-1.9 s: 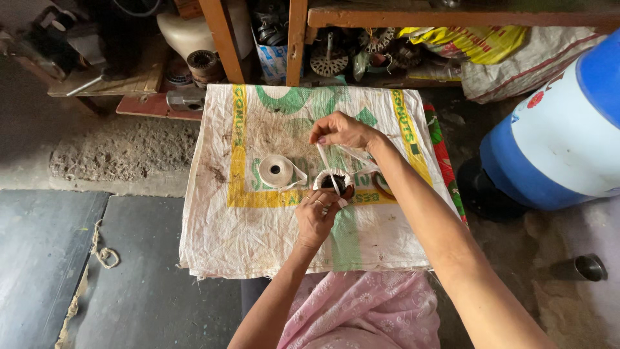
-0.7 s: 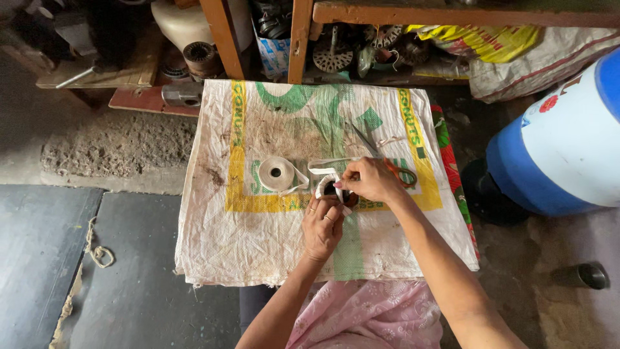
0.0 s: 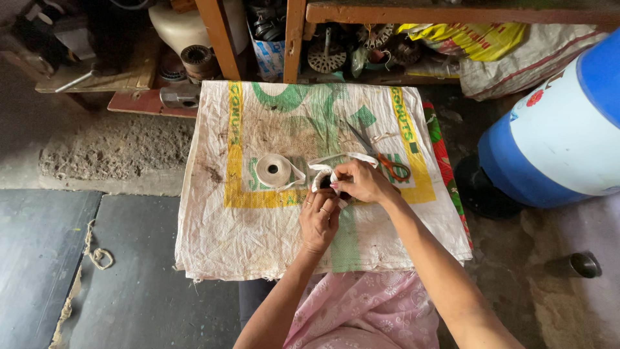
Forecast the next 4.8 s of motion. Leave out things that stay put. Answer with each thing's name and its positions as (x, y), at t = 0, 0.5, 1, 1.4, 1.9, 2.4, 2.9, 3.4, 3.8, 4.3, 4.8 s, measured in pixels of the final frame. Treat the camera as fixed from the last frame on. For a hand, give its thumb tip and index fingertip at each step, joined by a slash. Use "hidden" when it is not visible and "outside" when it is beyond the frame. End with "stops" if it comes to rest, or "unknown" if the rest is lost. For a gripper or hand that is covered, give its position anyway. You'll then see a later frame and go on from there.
left hand: (335, 204)/(337, 197) (336, 203)/(336, 196) (338, 206)/(338, 196) (338, 207)/(339, 199) (344, 205)/(342, 198) (349, 208)/(343, 193) (345, 206)/(340, 195) (342, 203)/(339, 196) (353, 209)/(333, 184) (345, 189)/(336, 191) (327, 187)/(336, 175)
right hand: (332, 188)/(341, 181) (330, 187)/(339, 181) (329, 181)/(344, 178) (328, 179)/(344, 175) (332, 169)/(336, 171) (331, 166)/(335, 168) (333, 165)/(335, 168) (333, 166)/(335, 168) (332, 166)/(337, 170) (331, 176)/(339, 176) (334, 161)/(328, 162)

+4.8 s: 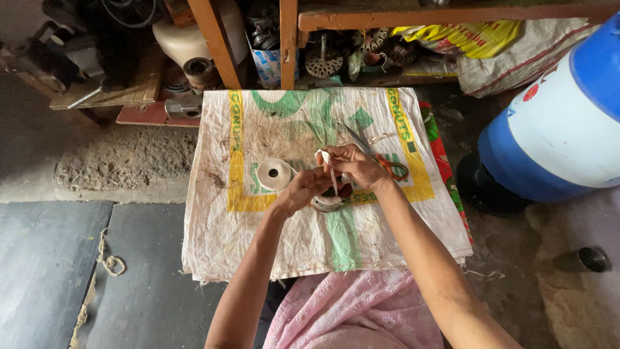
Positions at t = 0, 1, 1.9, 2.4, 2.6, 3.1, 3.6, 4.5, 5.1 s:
left hand: (323, 189)/(332, 176) (325, 166)/(322, 169) (331, 197)/(318, 176) (338, 206)/(328, 190) (337, 206)/(330, 193) (332, 205)/(330, 194) (335, 206)/(330, 195) (333, 203)/(333, 197) (337, 204)/(333, 191)
right hand: (328, 163)/(322, 164) (327, 187)/(330, 183) (325, 175)/(335, 181) (325, 173)/(333, 181) (325, 173)/(331, 181) (326, 172)/(330, 181) (323, 175)/(325, 181) (324, 175)/(327, 183) (329, 181)/(335, 188)

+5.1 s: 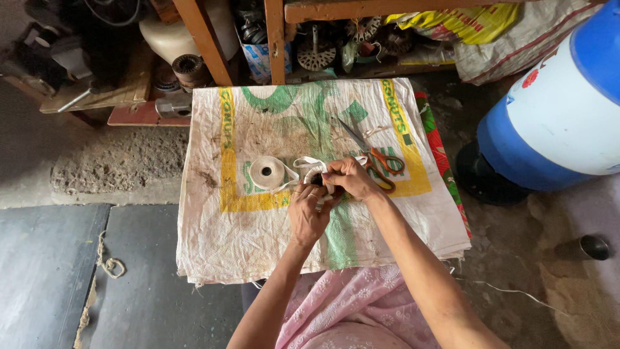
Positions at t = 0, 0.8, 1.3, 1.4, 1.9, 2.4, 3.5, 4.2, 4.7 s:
strip of white cotton tape: (324, 170) (332, 174) (335, 171) (335, 170) (336, 171) (349, 214) (349, 213) (337, 209) (318, 198)
left hand: (331, 201)/(326, 188) (332, 201)/(326, 196) (335, 203)/(331, 195) (335, 203)/(331, 195) (331, 199)/(327, 197) (326, 200)/(328, 197) (326, 199)/(328, 196) (324, 198)/(328, 193) (309, 179)/(308, 177)
right hand: (323, 178)/(329, 185) (329, 194)/(334, 194) (331, 190)/(333, 193) (332, 190)/(334, 193) (333, 196)/(336, 196) (362, 232)/(362, 230) (353, 194)/(356, 192) (342, 219)/(343, 221) (344, 210)/(342, 212)

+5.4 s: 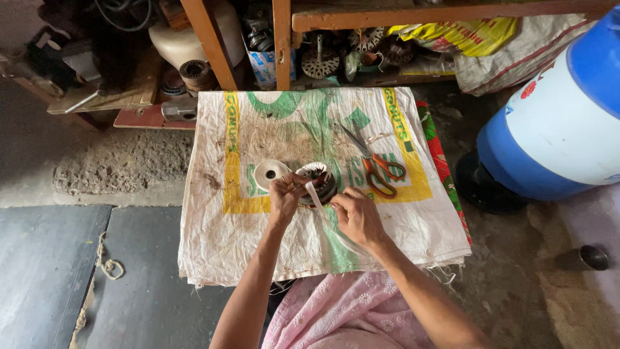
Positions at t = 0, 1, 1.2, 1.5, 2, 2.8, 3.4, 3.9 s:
strip of white cotton tape: (318, 201) (321, 205) (330, 208) (335, 213) (337, 214) (342, 223) (339, 222) (337, 165)
left hand: (311, 182)/(307, 183) (318, 191)/(317, 187) (322, 202)/(324, 195) (326, 204)/(328, 200) stops
right hand: (337, 205)/(334, 204) (334, 204)/(336, 204) (335, 208)/(338, 207) (342, 217)/(337, 209) (347, 205)/(348, 202) (331, 181)/(333, 184) (333, 179)/(330, 181) (356, 111)/(356, 118)

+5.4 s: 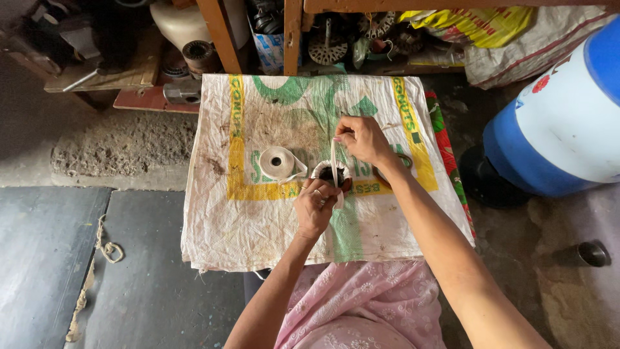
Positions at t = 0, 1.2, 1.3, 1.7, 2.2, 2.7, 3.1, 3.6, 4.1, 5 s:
right hand: (337, 137)/(340, 136) (331, 173)/(345, 173) (327, 176)/(346, 176) (329, 170)/(346, 167) (325, 161)/(341, 161) stops

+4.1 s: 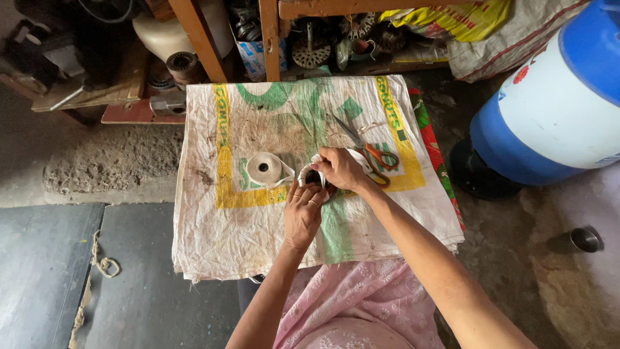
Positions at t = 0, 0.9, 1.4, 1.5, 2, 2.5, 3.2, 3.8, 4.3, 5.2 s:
strip of white cotton tape: (322, 172) (322, 172) (324, 168) (325, 168) (318, 167) (316, 163) (309, 169) (320, 174) stops
left hand: (318, 200)/(325, 190) (319, 197)/(325, 187) (325, 199)/(327, 191) (325, 196)/(325, 192) (321, 190)/(315, 176) (322, 178)/(320, 183) (295, 157)/(297, 162) (303, 156)/(292, 144) (325, 186)/(316, 181) (316, 181)/(308, 182)
right hand: (311, 165)/(327, 163) (311, 164)/(326, 162) (316, 158)/(329, 162) (316, 156)/(326, 162) (311, 157)/(313, 164) (310, 141)/(316, 156) (316, 185)/(316, 176) (319, 176)/(322, 175) (315, 174)/(322, 175) (324, 191)/(322, 176)

